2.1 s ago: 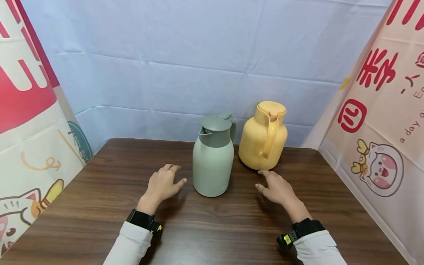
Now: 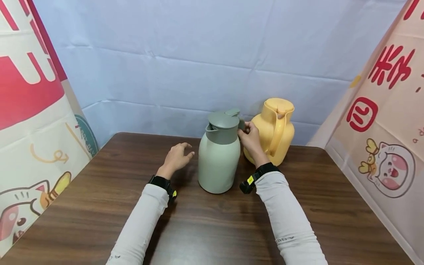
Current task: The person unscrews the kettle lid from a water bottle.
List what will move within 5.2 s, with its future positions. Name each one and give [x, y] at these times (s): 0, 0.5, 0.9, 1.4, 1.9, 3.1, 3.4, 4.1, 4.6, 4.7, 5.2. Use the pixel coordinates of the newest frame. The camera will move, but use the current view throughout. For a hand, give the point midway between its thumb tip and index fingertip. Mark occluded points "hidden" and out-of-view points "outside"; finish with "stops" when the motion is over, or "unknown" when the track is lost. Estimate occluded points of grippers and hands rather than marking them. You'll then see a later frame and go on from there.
green thermos kettle: [219, 157] [222, 159] [222, 159] [223, 159] [224, 160] [228, 166] [229, 170] [231, 176] stops
green kettle lid with white stopper: [223, 119] [227, 121] [228, 122] [228, 122] [230, 123] [235, 129] [236, 132] [237, 137] stops
right hand: [243, 128] [249, 132] [248, 134] [250, 137] [255, 143] [265, 159] [266, 162] [269, 168] stops

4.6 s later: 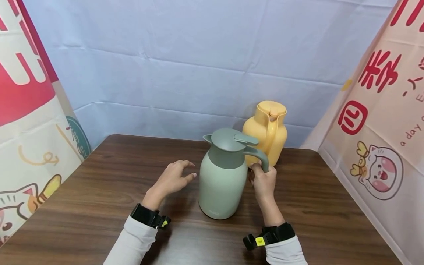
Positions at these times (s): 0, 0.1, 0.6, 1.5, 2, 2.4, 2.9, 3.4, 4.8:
left hand: [200, 170] [201, 169] [206, 156] [215, 135] [237, 137] [247, 138] [250, 141] [251, 140] [242, 130]

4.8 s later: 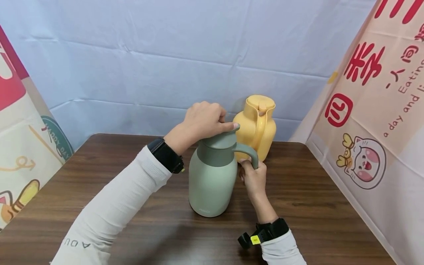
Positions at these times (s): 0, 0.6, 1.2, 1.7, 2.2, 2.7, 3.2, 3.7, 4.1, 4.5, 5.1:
left hand: [231, 127] [241, 121] [236, 122] [239, 122] [231, 121] [231, 121] [229, 121] [225, 122] [222, 121] [216, 121] [207, 128]

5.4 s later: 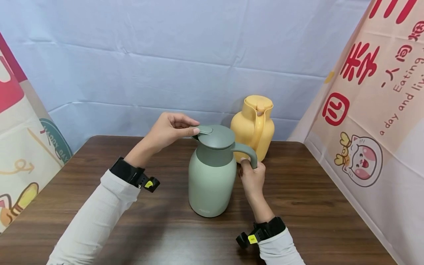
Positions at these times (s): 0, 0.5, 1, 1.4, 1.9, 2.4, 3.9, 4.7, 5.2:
left hand: [204, 129] [201, 136] [203, 142] [206, 147] [211, 148] [224, 151] [221, 138] [229, 138] [229, 140]

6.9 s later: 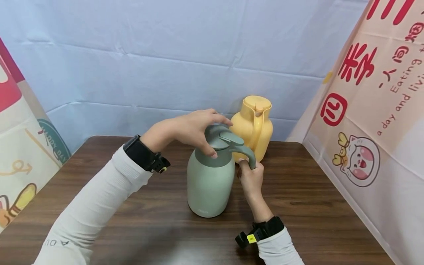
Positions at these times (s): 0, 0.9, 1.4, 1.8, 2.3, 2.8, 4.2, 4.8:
green kettle lid with white stopper: [217, 136] [217, 136] [217, 135] [217, 135] [218, 130] [213, 123] [170, 152] [162, 171]
left hand: [229, 141] [230, 139] [229, 139] [226, 140] [225, 130] [219, 123] [181, 152] [175, 171]

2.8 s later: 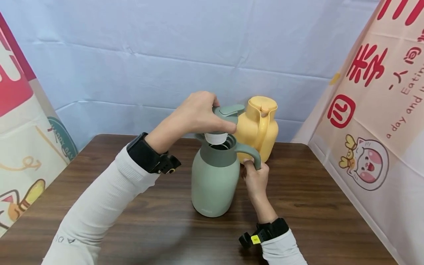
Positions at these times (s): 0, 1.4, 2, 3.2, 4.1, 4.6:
green kettle lid with white stopper: [219, 123] [176, 151] [168, 170] [165, 192] [162, 205] [172, 195]
left hand: [224, 123] [187, 151] [180, 170] [182, 189] [173, 200] [174, 192]

